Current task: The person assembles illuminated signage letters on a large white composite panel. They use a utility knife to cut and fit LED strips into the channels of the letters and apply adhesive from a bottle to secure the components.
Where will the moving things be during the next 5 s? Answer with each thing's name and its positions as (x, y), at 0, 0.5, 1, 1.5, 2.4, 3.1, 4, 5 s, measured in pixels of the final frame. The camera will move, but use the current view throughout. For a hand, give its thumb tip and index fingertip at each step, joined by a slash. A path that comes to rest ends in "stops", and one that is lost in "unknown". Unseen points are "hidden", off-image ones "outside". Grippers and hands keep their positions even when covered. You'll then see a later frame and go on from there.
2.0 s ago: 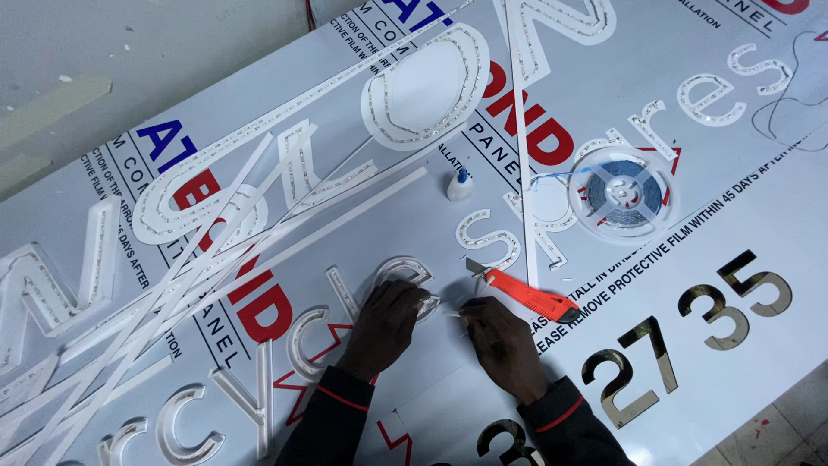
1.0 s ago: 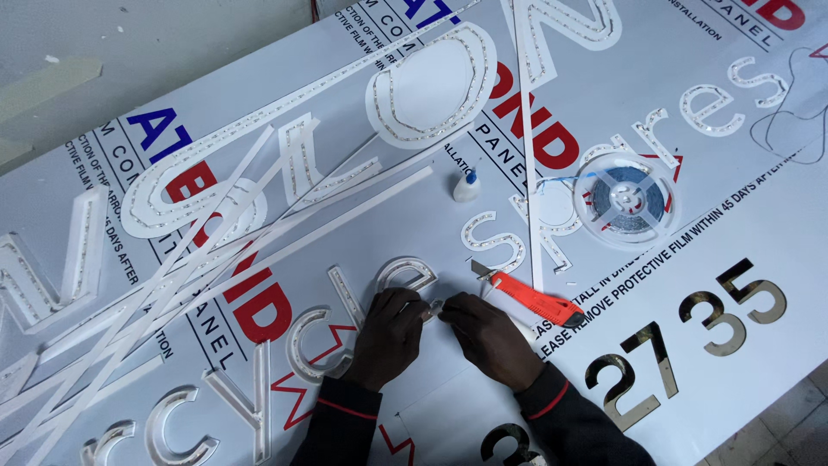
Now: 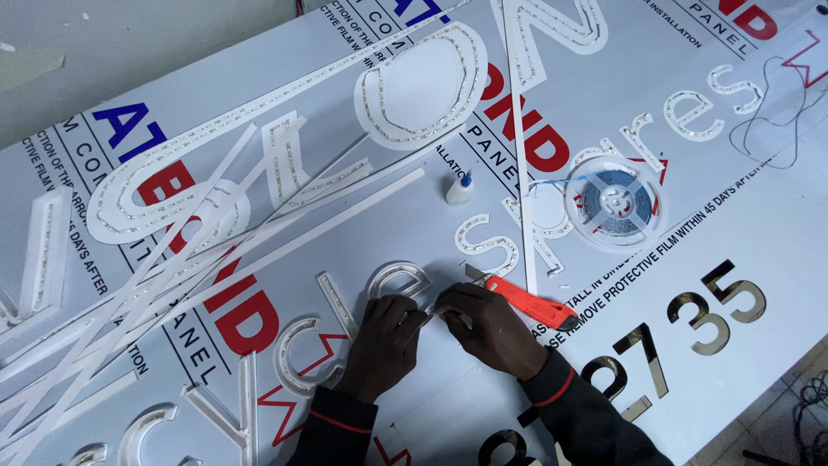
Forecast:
left hand: (417, 326)/(425, 319) (409, 326)/(422, 324) (402, 335)/(426, 318) (402, 330)/(424, 319) (412, 328)/(428, 319) (413, 322)/(424, 312) (418, 327)/(425, 309) (420, 327)/(426, 284)

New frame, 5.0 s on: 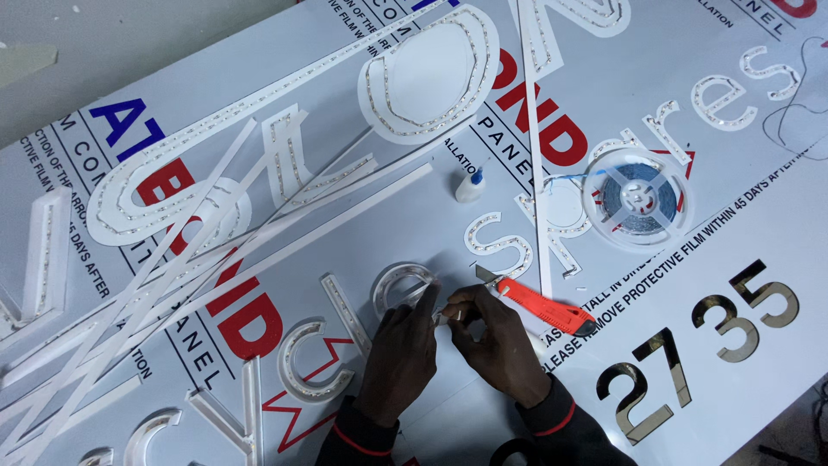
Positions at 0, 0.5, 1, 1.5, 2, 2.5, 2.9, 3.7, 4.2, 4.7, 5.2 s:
short white strip piece: (440, 317) (443, 316) (446, 316) (439, 317) (443, 314) (448, 307) (457, 312) (439, 314) stops
left hand: (431, 330)/(437, 286) (428, 333)/(443, 283) (431, 338)/(448, 283) (428, 326)/(439, 286) (427, 325)/(441, 290) (417, 332)/(443, 321) (436, 351)/(437, 323) (425, 344)/(425, 335) stops
right hand: (456, 324)/(450, 308) (452, 323)/(447, 307) (453, 322)/(452, 304) (454, 322)/(449, 306) (460, 317)/(461, 286) (465, 309)/(454, 305) (467, 317)/(461, 317) (454, 314)/(445, 310) (458, 317)/(445, 314) (457, 308)/(442, 311) (472, 330)/(438, 319)

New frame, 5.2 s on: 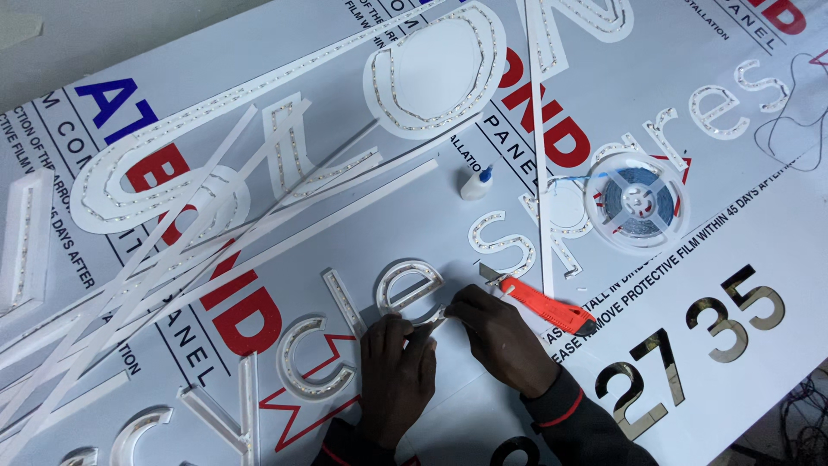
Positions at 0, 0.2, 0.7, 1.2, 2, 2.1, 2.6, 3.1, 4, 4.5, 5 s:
short white strip piece: (441, 315) (441, 314) (439, 317) (439, 320) (450, 309) (459, 302) (435, 322) hidden hidden (463, 343) (458, 340)
right hand: (474, 330)/(441, 319) (474, 329)/(444, 317) (481, 334)/(445, 320) (476, 338)/(455, 325) (461, 311)/(445, 306) (474, 306)/(455, 298) (467, 325)/(448, 321) (464, 326)/(442, 317) (462, 329)/(439, 318) (463, 335)/(448, 312) (471, 200)/(476, 187)

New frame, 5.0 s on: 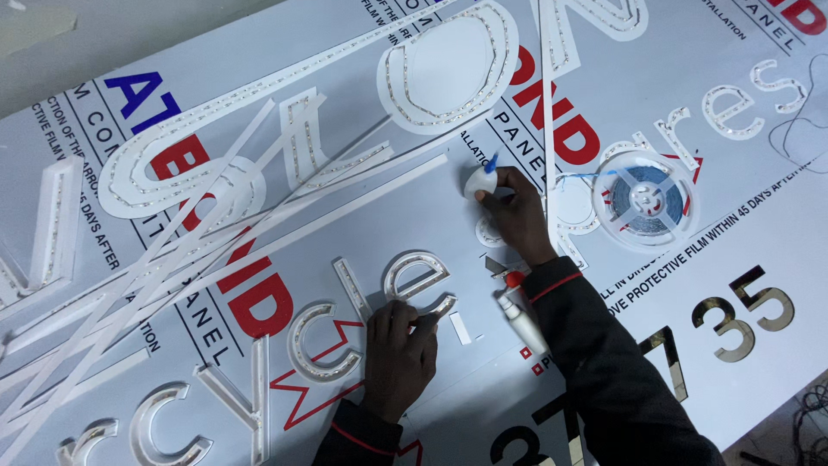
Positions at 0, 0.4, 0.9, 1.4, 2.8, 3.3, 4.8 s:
small white glue bottle with blue nozzle: (481, 181) (512, 267) (488, 307) (488, 315) (487, 316) (488, 317) (459, 224)
right hand: (477, 193)/(484, 180) (519, 269)/(518, 250) (474, 316)/(486, 291) (474, 324)/(487, 301) (473, 325)/(483, 303) (474, 327)/(488, 302) (461, 335)/(454, 318)

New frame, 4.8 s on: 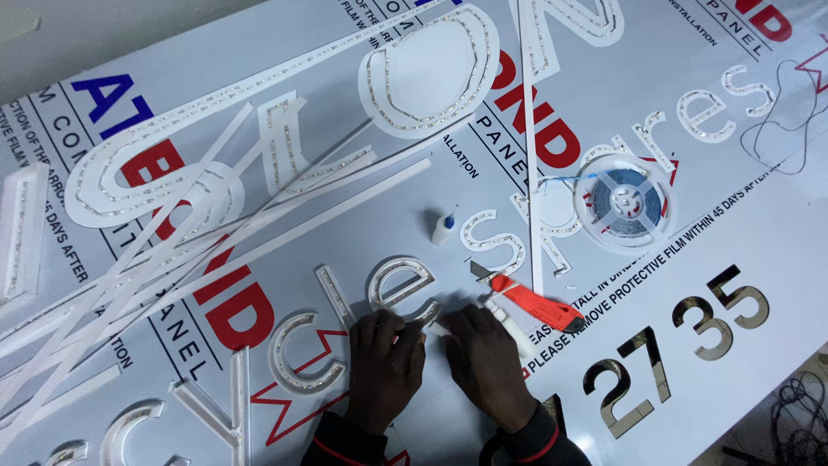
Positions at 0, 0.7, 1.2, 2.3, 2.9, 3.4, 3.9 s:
short white strip piece: (439, 329) (430, 313) (425, 317) stops
right hand: (447, 341)/(440, 324) (435, 313)/(429, 306) (439, 317)/(426, 315) (433, 314)/(428, 315) (436, 314)/(428, 316) (438, 319)/(418, 318) (433, 313)/(429, 311)

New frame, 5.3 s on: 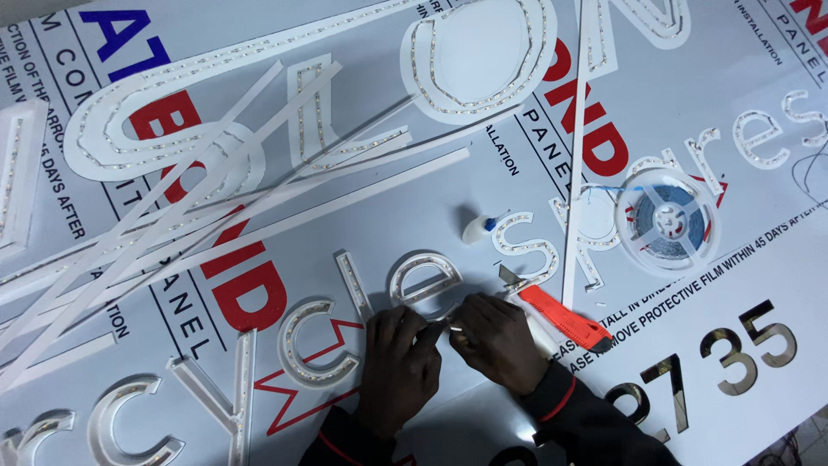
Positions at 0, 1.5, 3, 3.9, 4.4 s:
short white strip piece: (452, 328) (446, 321) (449, 319) (492, 300) (467, 358)
left hand: (425, 342)/(445, 320) (431, 351)/(438, 330) (425, 340)/(433, 329) (425, 332)/(428, 331) (432, 320)/(434, 318)
right hand: (458, 326)/(455, 327) (466, 339)/(450, 324) (468, 330)/(455, 322) (483, 307)/(477, 303) (464, 361)/(454, 350)

